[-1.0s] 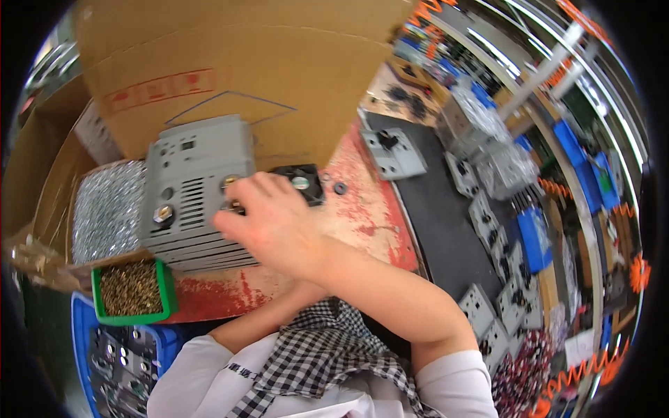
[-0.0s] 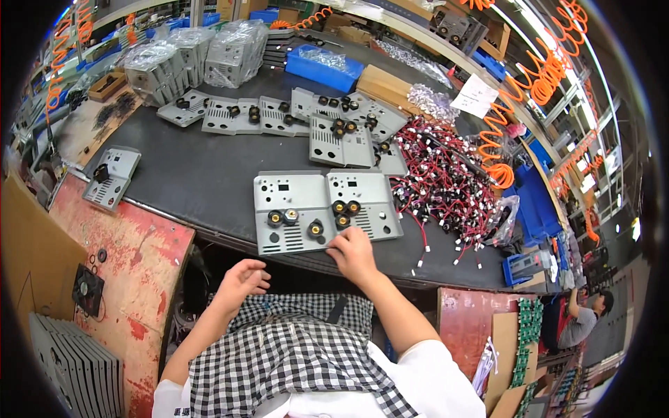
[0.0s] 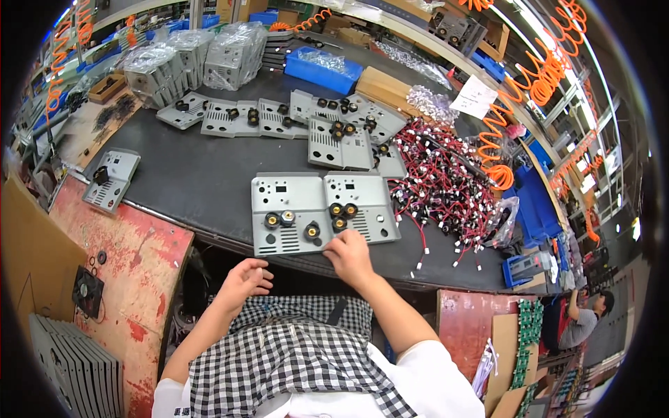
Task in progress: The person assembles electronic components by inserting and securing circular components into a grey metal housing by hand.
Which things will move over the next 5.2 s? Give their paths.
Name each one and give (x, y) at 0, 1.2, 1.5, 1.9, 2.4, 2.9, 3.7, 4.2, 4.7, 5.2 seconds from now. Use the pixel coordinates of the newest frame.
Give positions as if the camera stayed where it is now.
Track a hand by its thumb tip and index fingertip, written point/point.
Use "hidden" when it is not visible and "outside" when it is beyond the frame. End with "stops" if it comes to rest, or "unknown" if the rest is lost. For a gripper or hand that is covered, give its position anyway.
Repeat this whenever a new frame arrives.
grey metal housing panel: (290, 214) (196, 233) (194, 238) (190, 238) (197, 237) (192, 233) (170, 243) stops
grey metal housing panel: (361, 208) (297, 202) (264, 213) (261, 206) stops
round black socket connector: (287, 217) (287, 217) (287, 217) (287, 217) (287, 217) (194, 249) (213, 251) (224, 254) (236, 261) (238, 269)
left hand: (257, 270)/(262, 267) (183, 273)/(196, 267) (176, 272)/(194, 267) (177, 271)/(197, 268) (190, 274)/(207, 269) (201, 273)/(214, 267) (204, 269)/(196, 260) (211, 264)/(216, 260) (215, 269)/(222, 266) (222, 274)/(226, 270)
right hand: (326, 255)/(330, 250) (306, 249)/(301, 247) (269, 259)/(266, 253) (380, 207)/(378, 198) (388, 197)/(391, 186) (196, 255)/(182, 241) (212, 263)/(205, 245) (223, 257)/(217, 248) (240, 266)/(226, 241) (230, 262)/(219, 246)

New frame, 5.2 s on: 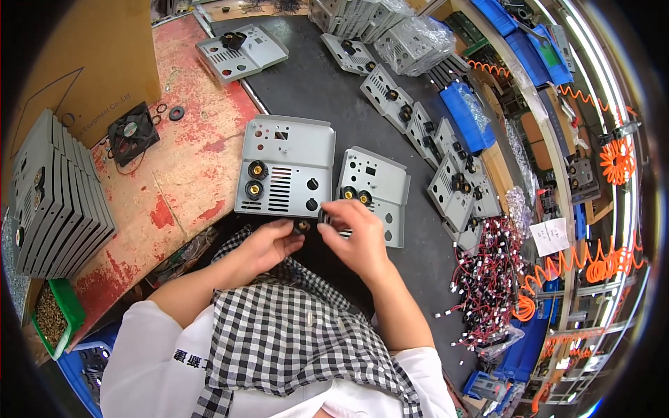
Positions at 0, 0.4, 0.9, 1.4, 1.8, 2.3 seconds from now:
round black socket connector: (302, 226) (311, 208) stops
left hand: (291, 223)/(297, 221) (302, 212)/(313, 207) stops
right hand: (324, 226)/(326, 205) (324, 211)/(323, 194) (317, 215)/(315, 208) (317, 214)/(315, 206) (319, 190)/(326, 181) (315, 198)/(316, 189)

